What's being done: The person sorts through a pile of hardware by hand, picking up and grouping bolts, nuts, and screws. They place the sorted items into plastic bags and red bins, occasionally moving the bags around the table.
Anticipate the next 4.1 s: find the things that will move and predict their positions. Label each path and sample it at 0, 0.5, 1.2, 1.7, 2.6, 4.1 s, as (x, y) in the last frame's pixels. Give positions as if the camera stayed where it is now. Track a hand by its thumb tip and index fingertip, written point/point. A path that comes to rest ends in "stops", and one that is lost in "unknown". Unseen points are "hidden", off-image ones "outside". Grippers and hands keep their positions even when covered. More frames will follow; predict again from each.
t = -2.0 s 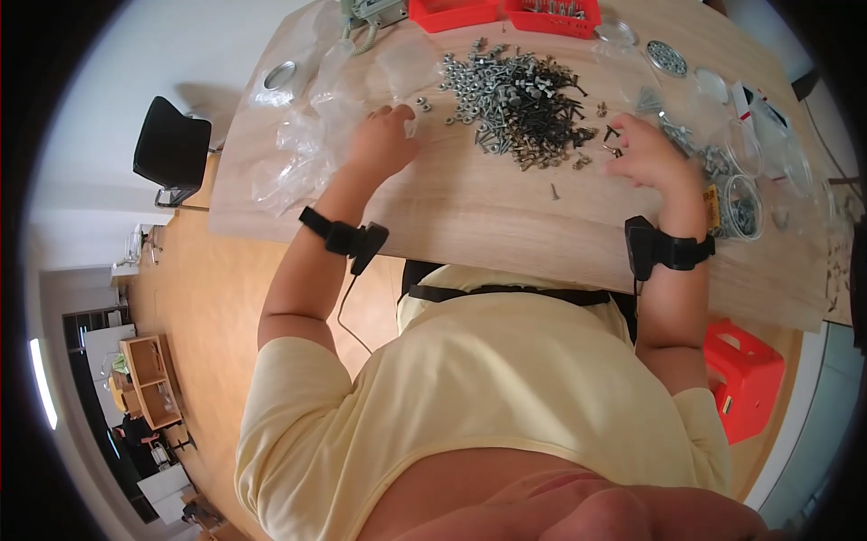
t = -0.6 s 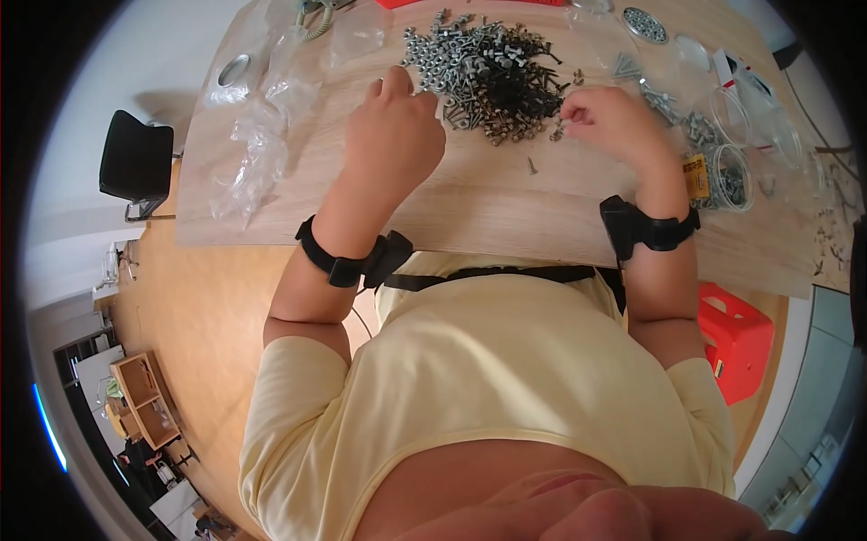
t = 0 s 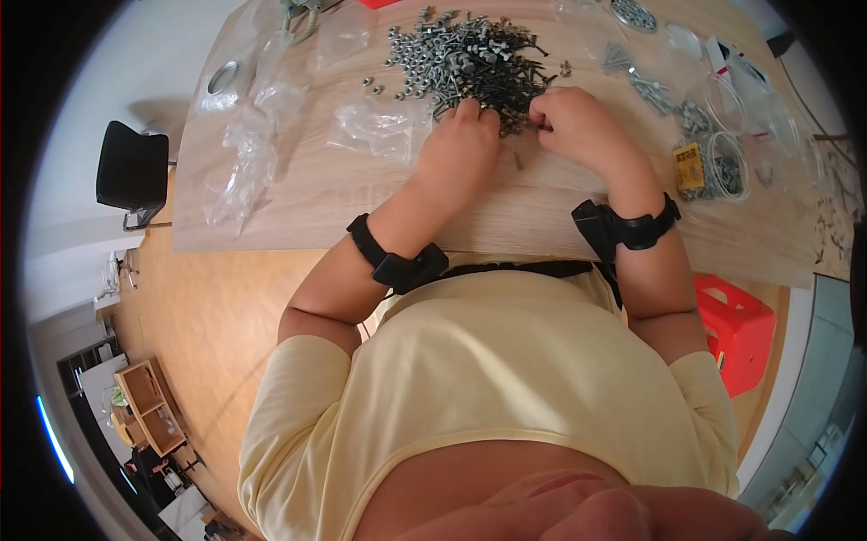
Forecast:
handful of brass screws: (512, 123) (516, 129) (517, 124) (501, 113) (483, 111) (456, 109)
left hand: (493, 146)/(492, 122) (501, 146)/(500, 120) (503, 135)/(509, 115) (482, 87)/(511, 94) (457, 78)/(507, 72) (449, 79)/(464, 76)
right hand: (546, 129)/(540, 118) (529, 139)/(519, 112) (520, 137)/(517, 117) (498, 119)/(490, 100) (574, 86)/(573, 75) (535, 141)/(530, 122)

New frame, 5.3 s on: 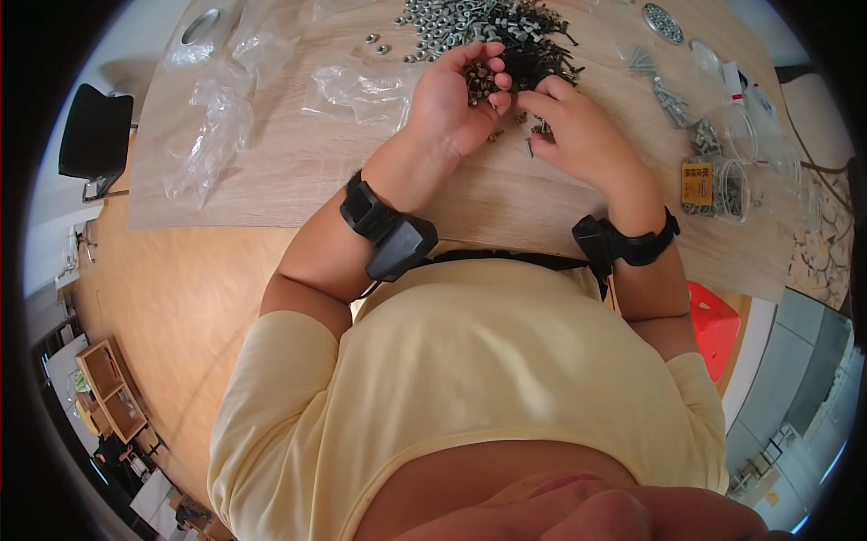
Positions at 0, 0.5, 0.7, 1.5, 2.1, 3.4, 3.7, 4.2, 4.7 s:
clear plastic bag: (360, 95) (360, 95) (360, 95) (360, 95) (416, 77) (459, 113) (453, 111) (370, 59) (348, 41)
handful of brass screws: (480, 81) (481, 82) (484, 84) (584, 80) (562, 86) (507, 63) (481, 76) (389, 100) (340, 79)
left hand: (476, 48)/(495, 50) (478, 49)/(497, 51) (480, 50)/(504, 56) (585, 47)/(593, 54) (420, 102)/(405, 62) (469, 62)/(454, 23) (462, 65)/(451, 25) (318, 46)/(302, 11) (475, 89)/(483, 76)
right hand: (538, 137)/(522, 113) (535, 135)/(532, 126) (547, 119)/(544, 106) (590, 46)/(555, 32) (585, 58)/(567, 63) (538, 2)/(512, 11) (532, 2)/(500, 10) (585, 52)/(579, 41) (549, 94)/(548, 85)

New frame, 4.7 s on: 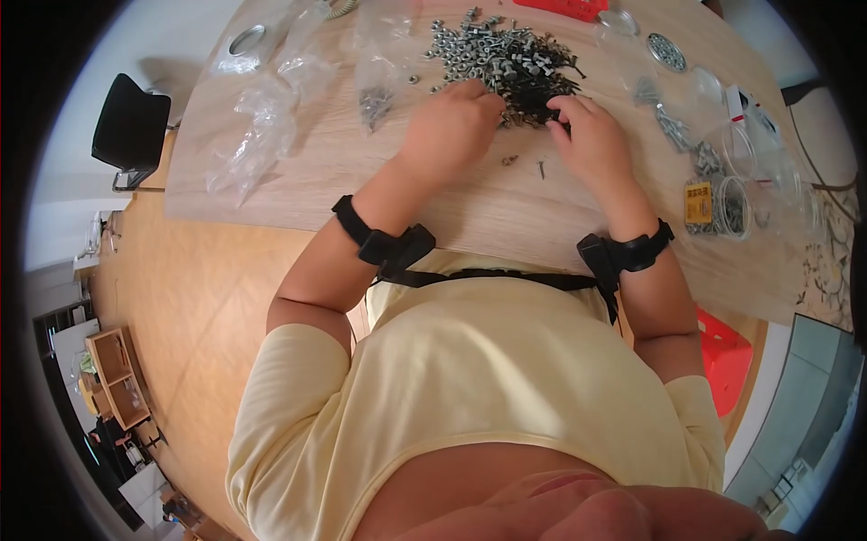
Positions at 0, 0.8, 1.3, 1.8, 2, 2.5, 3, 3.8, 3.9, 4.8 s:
handful of brass screws: hidden (548, 126) (536, 132) (532, 132) (528, 140) (517, 162) (584, 111) (536, 128) stops
left hand: (492, 117)/(498, 106) (455, 98)/(462, 91) (485, 118)/(480, 107) (447, 110)/(444, 111) (462, 129)/(460, 115) (462, 98)/(469, 106) (501, 135)/(498, 123) (477, 142)/(461, 126) (469, 131)/(453, 119) (509, 110)/(507, 106)
right hand: (556, 122)/(555, 114) (546, 132)/(544, 125) (537, 136)/(536, 131) (533, 135)/(531, 130) (540, 120)/(539, 122) (515, 164)/(513, 153) (566, 105)/(559, 105) (534, 131)/(531, 123) (532, 129)/(532, 121) (541, 142)/(550, 134)

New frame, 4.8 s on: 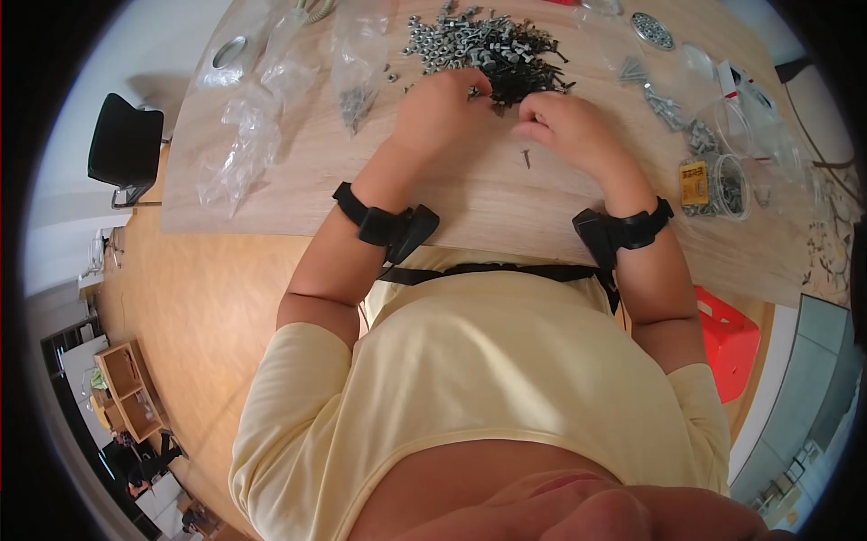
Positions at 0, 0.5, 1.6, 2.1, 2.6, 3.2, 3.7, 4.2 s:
handful of brass screws: (522, 111) (523, 109) (526, 94) (501, 113) (610, 80) hidden hidden (525, 85)
pile of black screws: (523, 77) (523, 77) (523, 77) (523, 77) (523, 77) (515, 86) (521, 115) (521, 115)
left hand: (488, 100)/(486, 96) (462, 75)/(467, 81) (418, 57)/(440, 61) (467, 83)/(466, 75) (477, 90)/(475, 82) (486, 89)/(477, 81) (409, 52)/(441, 51) (460, 59)/(477, 60)
right hand: (524, 130)/(533, 121) (515, 114)/(512, 105) (513, 98)/(512, 93) (494, 116)/(500, 109) (608, 59)/(597, 57) (534, 87)/(523, 79) (555, 73)/(540, 71) (513, 86)/(519, 82)

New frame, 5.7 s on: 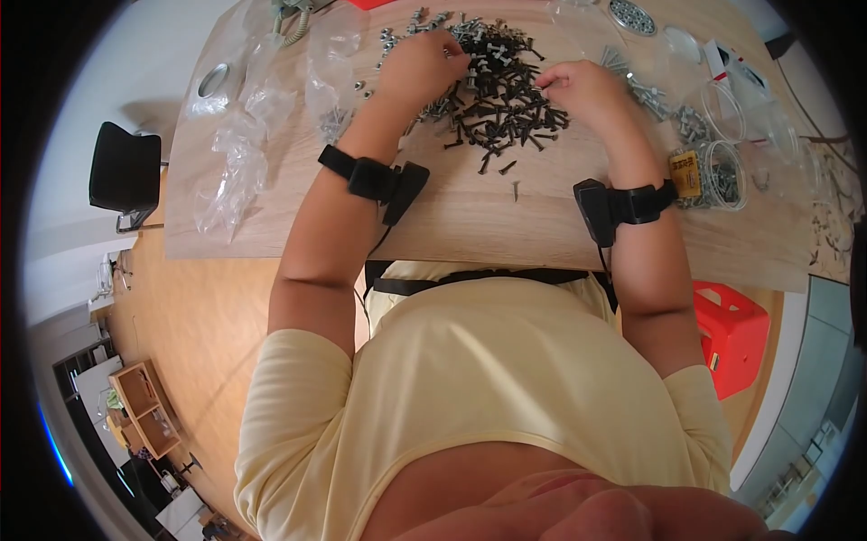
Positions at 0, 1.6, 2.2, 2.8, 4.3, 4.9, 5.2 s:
clear plastic bag: (333, 87) (333, 87) (324, 137) (333, 112) (351, 105) (351, 114) (350, 115)
handful of brass screws: hidden (565, 80) (460, 46) (336, 55) (318, 51) hidden hidden
left hand: (464, 60)/(454, 56) (445, 0)/outside (309, 100)/(308, 83) (321, 101)/(313, 77) (324, 98)/(315, 69) stops
right hand: (545, 90)/(540, 84) (592, 55)/(555, 42) (489, 3)/outside (325, 18)/(310, 19) (323, 30)/(309, 23) (319, 27)/(303, 28) (320, 23)/(307, 35)

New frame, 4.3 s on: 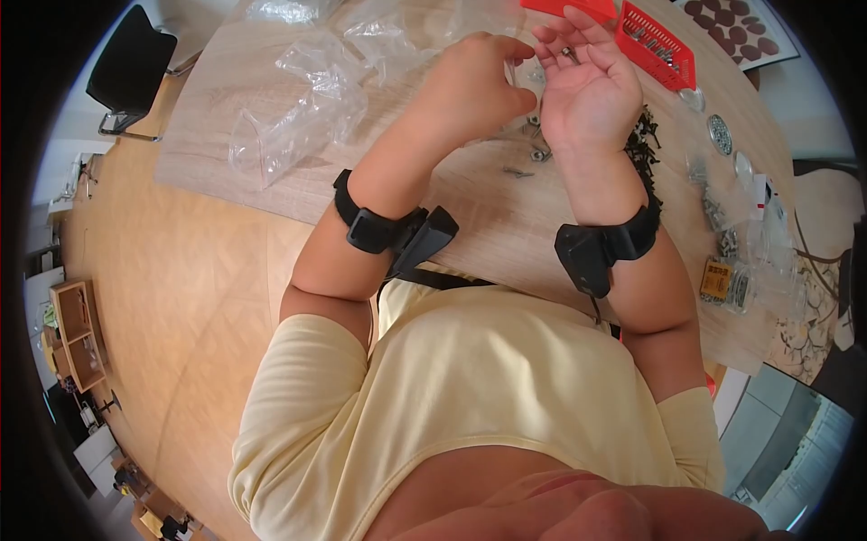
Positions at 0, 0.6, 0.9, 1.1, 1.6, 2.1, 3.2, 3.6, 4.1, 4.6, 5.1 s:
clear plastic bag: (515, 108) (508, 116) (507, 116) (504, 118) (483, 90) (503, 76) stops
pile of black screws: (643, 146) (643, 146) (643, 146) (643, 146) (643, 146) (643, 146) (667, 216) stops
left hand: (524, 95)/(519, 55) (518, 93)/(523, 51) (519, 95)/(520, 53) (515, 89)/(517, 48) (491, 54)/(487, 22) (562, 169)/(574, 129) (608, 168)/(624, 158) (562, 177)/(571, 173) (621, 144)/(630, 138) (618, 156)/(616, 151) (632, 162)/(638, 149)
right hand: (596, 45)/(573, 19) (584, 34)/(549, 11) (585, 29)/(532, 15) (619, 26)/(550, 1) (681, 122)/(671, 105) (664, 176)/(663, 148) (682, 172)/(679, 162) (663, 134)/(661, 107) (662, 152)/(656, 132) (649, 163)/(649, 154) (698, 149)/(691, 135)

